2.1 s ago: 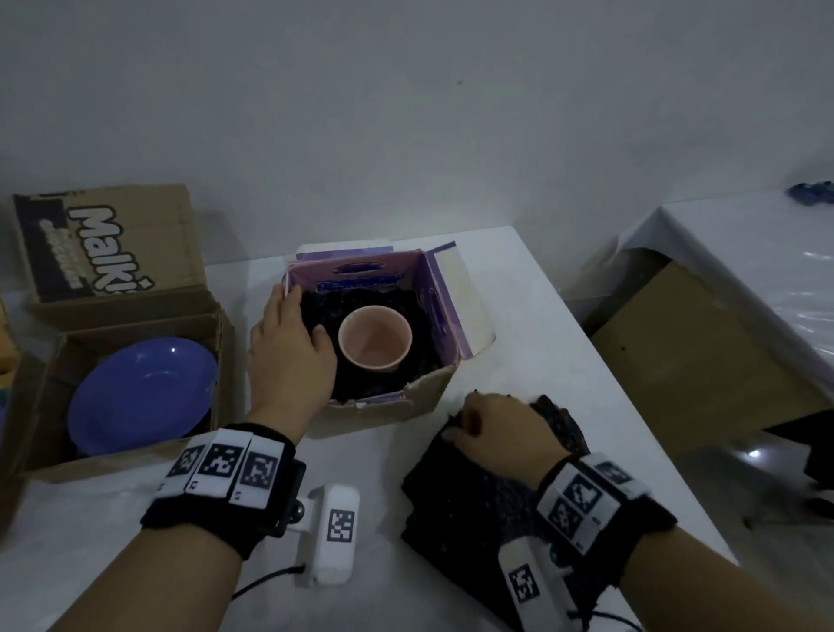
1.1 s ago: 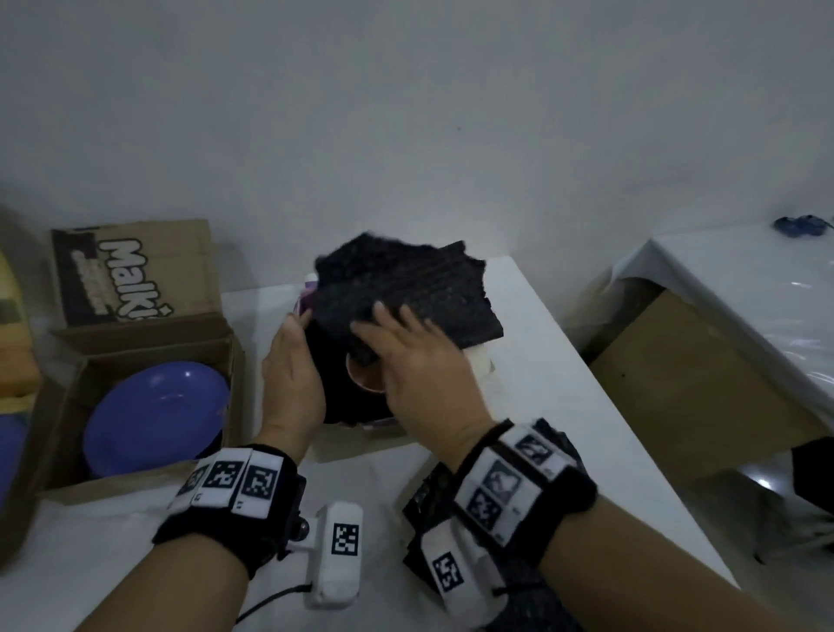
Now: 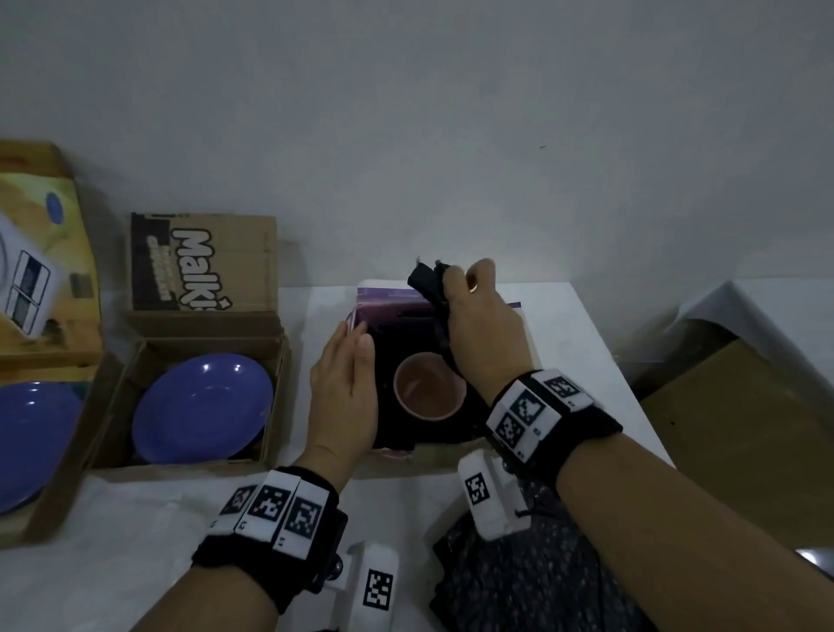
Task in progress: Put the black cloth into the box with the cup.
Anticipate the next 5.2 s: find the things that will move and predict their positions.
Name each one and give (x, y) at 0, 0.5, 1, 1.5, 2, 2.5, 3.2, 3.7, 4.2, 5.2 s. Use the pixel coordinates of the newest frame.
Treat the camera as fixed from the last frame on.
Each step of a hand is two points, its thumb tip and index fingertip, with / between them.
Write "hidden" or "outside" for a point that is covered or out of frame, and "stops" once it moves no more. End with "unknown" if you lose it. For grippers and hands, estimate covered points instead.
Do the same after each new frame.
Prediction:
black cloth sheet: (431, 293) (422, 339) (421, 335) (419, 342) (425, 341) (435, 345) (435, 345) hidden hidden hidden
black cloth sheet: (541, 573) (541, 573) (541, 573) (541, 573) (541, 573) (541, 573) (540, 587) (456, 338) (429, 378) (416, 388)
left hand: (361, 341)/(364, 316) (370, 343)/(369, 317) (373, 343)/(367, 316) (369, 345)/(366, 317) (371, 347)/(366, 316) (372, 355)/(363, 321) (371, 362)/(366, 324) (348, 338)/(364, 320) (367, 352)/(366, 320) (366, 375)/(375, 339)
right hand: (453, 319)/(448, 291) (396, 351)/(432, 372) (397, 340)/(415, 343) (421, 367)/(430, 329) (411, 438)/(408, 338) (477, 407)/(503, 422) (536, 496)/(535, 499) (422, 403)/(419, 372) (406, 358)/(392, 362) (455, 401)/(407, 335)

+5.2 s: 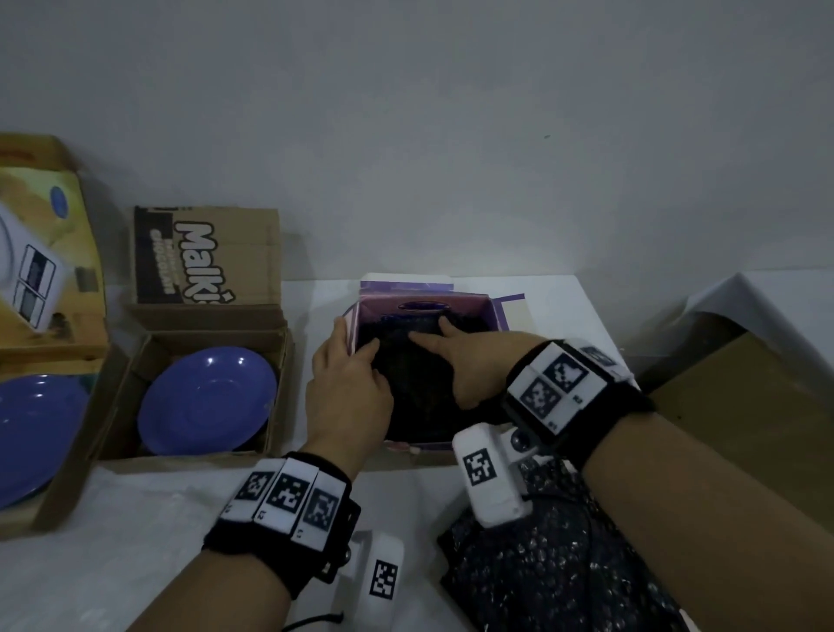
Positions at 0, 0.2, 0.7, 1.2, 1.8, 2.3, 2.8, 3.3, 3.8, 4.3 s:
black cloth sheet: (547, 560) (547, 560) (547, 560) (547, 560) (547, 560) (570, 552) (550, 580) (462, 368) (460, 363) (439, 371)
left hand: (370, 368)/(378, 332) (374, 368)/(371, 332) (367, 369)/(371, 322) (365, 367)/(378, 331) (365, 368)/(376, 332) (379, 372)/(385, 335) (379, 369)/(385, 336) (355, 331)/(372, 305) (464, 351)/(443, 310) (487, 408)/(465, 341)
right hand: (459, 394)/(410, 328) (459, 401)/(417, 335) (409, 423)/(386, 352) (410, 416)/(383, 340) (448, 405)/(413, 336) (456, 625)/(490, 562) (593, 476)/(579, 495) (398, 393)/(390, 357) (523, 319)/(515, 311) (519, 348)/(527, 331)

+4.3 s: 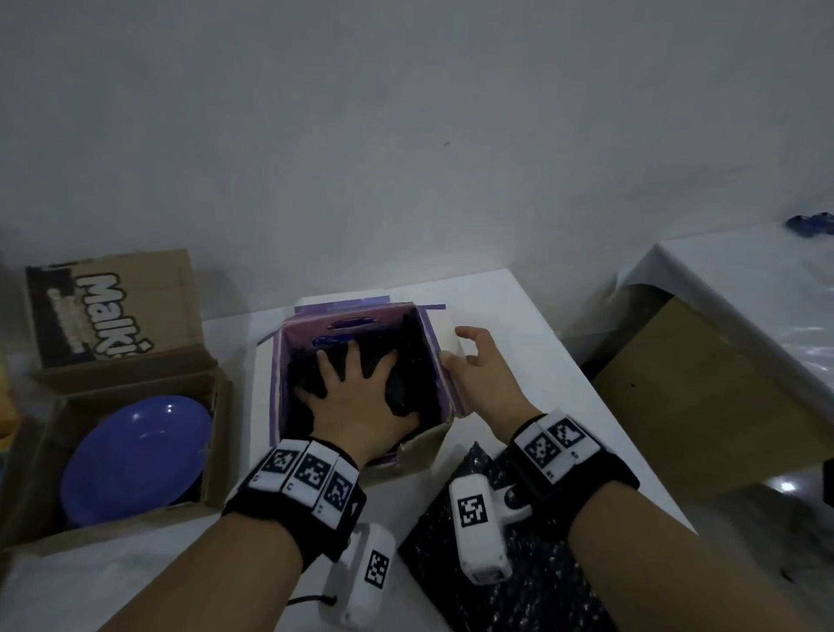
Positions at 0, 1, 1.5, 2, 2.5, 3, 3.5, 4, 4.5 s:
bunch of black cloth sheets: (508, 567) (508, 567) (508, 567) (508, 567) (508, 567) (508, 567) (530, 546) (524, 455) (353, 375)
left hand: (425, 412)/(398, 350) (427, 408)/(373, 334) (365, 437)/(366, 343) (382, 435)/(417, 353) (389, 433)/(418, 366) (385, 412)/(383, 331) (287, 378)/(306, 327) (280, 379)/(286, 325) (273, 375)/(280, 336)
right hand: (446, 348)/(454, 331) (441, 350)/(449, 331) (441, 349)/(449, 333) (441, 348)/(448, 333) (441, 349)/(449, 334) (475, 371)/(475, 389) (431, 597)/(452, 510) (542, 387)/(538, 408) (346, 445)/(323, 414)

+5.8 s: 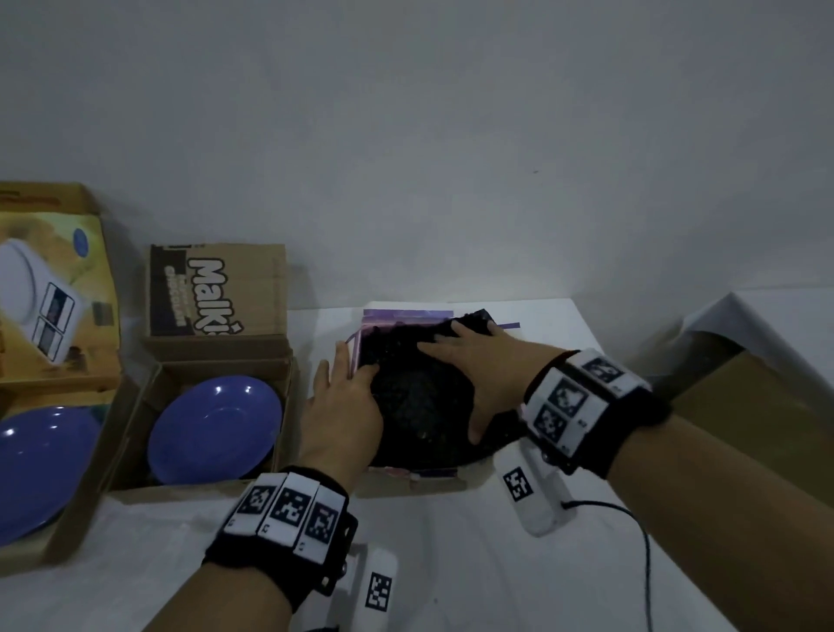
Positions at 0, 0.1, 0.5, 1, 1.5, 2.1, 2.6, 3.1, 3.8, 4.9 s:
bunch of black cloth sheets: (424, 394) (422, 397) (434, 399) (438, 386) (438, 389) (448, 399) (443, 401) (441, 387) (432, 389) (437, 384)
left hand: (361, 394)/(375, 356) (361, 393)/(375, 357) (377, 380)/(380, 343) (494, 426)/(487, 375) (501, 430)/(476, 354) (431, 461)/(451, 354) (389, 436)/(433, 350) (478, 429)/(480, 348) (492, 428)/(484, 378) (498, 408)/(435, 344)
right hand: (470, 437)/(418, 338) (461, 446)/(417, 350) (467, 401)/(450, 325) (534, 377)/(529, 366) (529, 395)/(525, 371) (526, 398)/(520, 375) stops

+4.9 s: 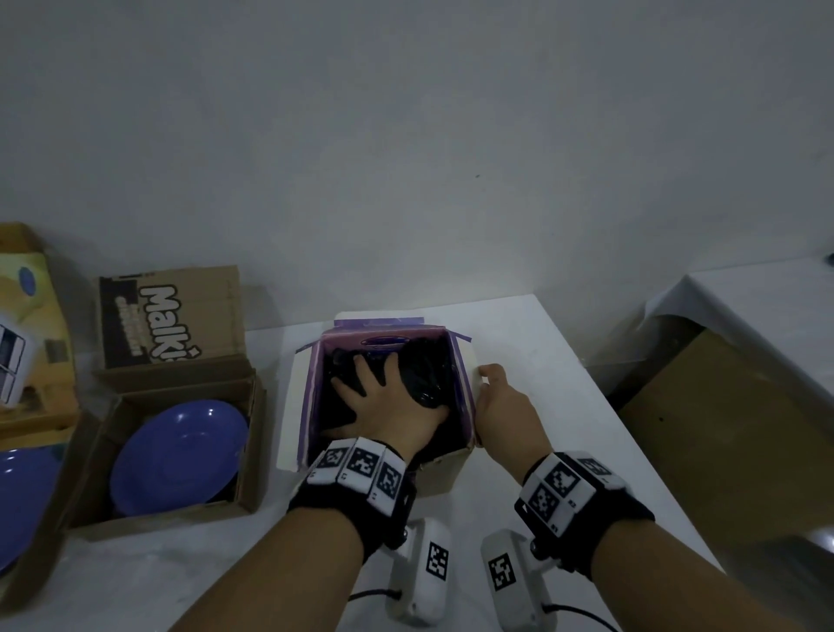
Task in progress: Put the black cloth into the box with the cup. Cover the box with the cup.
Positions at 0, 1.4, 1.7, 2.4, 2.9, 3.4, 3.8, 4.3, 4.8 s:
cardboard box with purple lining: (388, 408) (379, 411) (379, 411) (374, 414) (372, 425) (370, 428) (366, 422) (370, 419) (373, 416)
bunch of black cloth sheets: (397, 388) (377, 407) (377, 407) (377, 407) hidden hidden hidden hidden hidden
left hand: (458, 406)/(395, 350) (314, 364)/(327, 341) (311, 375)/(314, 323) (303, 386)/(309, 323) (303, 367)/(307, 359) (341, 431)/(300, 371) (340, 415)/(301, 361) (336, 405)/(303, 356) (337, 401)/(302, 352)
right hand: (488, 397)/(479, 376) (441, 380)/(442, 347) (442, 380)/(443, 347) (436, 379)/(437, 350) (437, 370)/(437, 414) (424, 421)/(463, 440) (409, 435)/(446, 442) (430, 445)/(426, 431) (427, 433)/(430, 423)

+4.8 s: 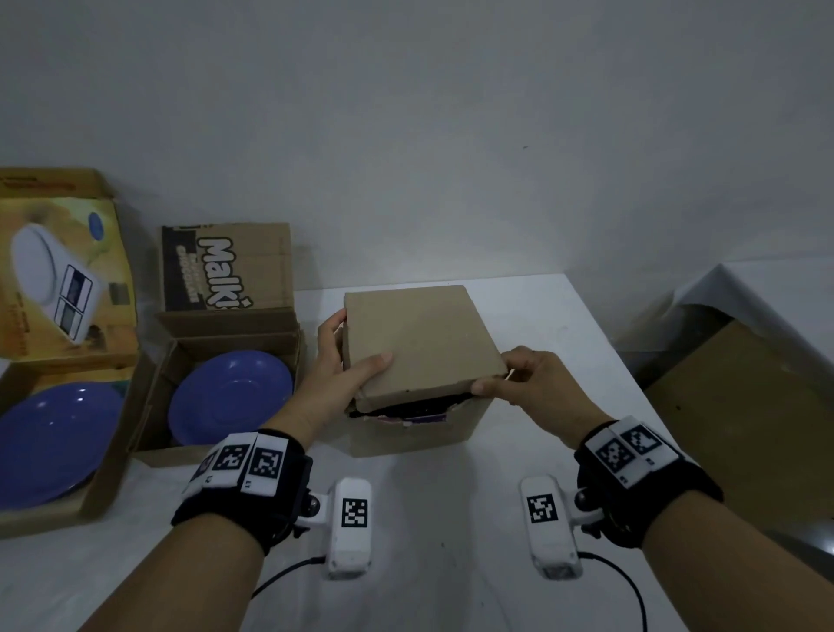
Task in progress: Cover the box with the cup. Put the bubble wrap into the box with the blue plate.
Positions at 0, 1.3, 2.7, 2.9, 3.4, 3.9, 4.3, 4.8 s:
left hand: (387, 352)/(353, 306) (395, 354)/(348, 301) (393, 354)/(348, 300) (392, 355)/(348, 301) (395, 347)/(353, 294) (333, 348)/(328, 329) (166, 428)/(175, 403) (158, 430)/(151, 386)
right hand: (470, 386)/(474, 378) (432, 417)/(432, 418) (405, 406)/(417, 356) (413, 404)/(418, 352) (414, 412)/(421, 350) (407, 384)/(417, 348) (250, 443)/(239, 425) (149, 586)/(184, 509)

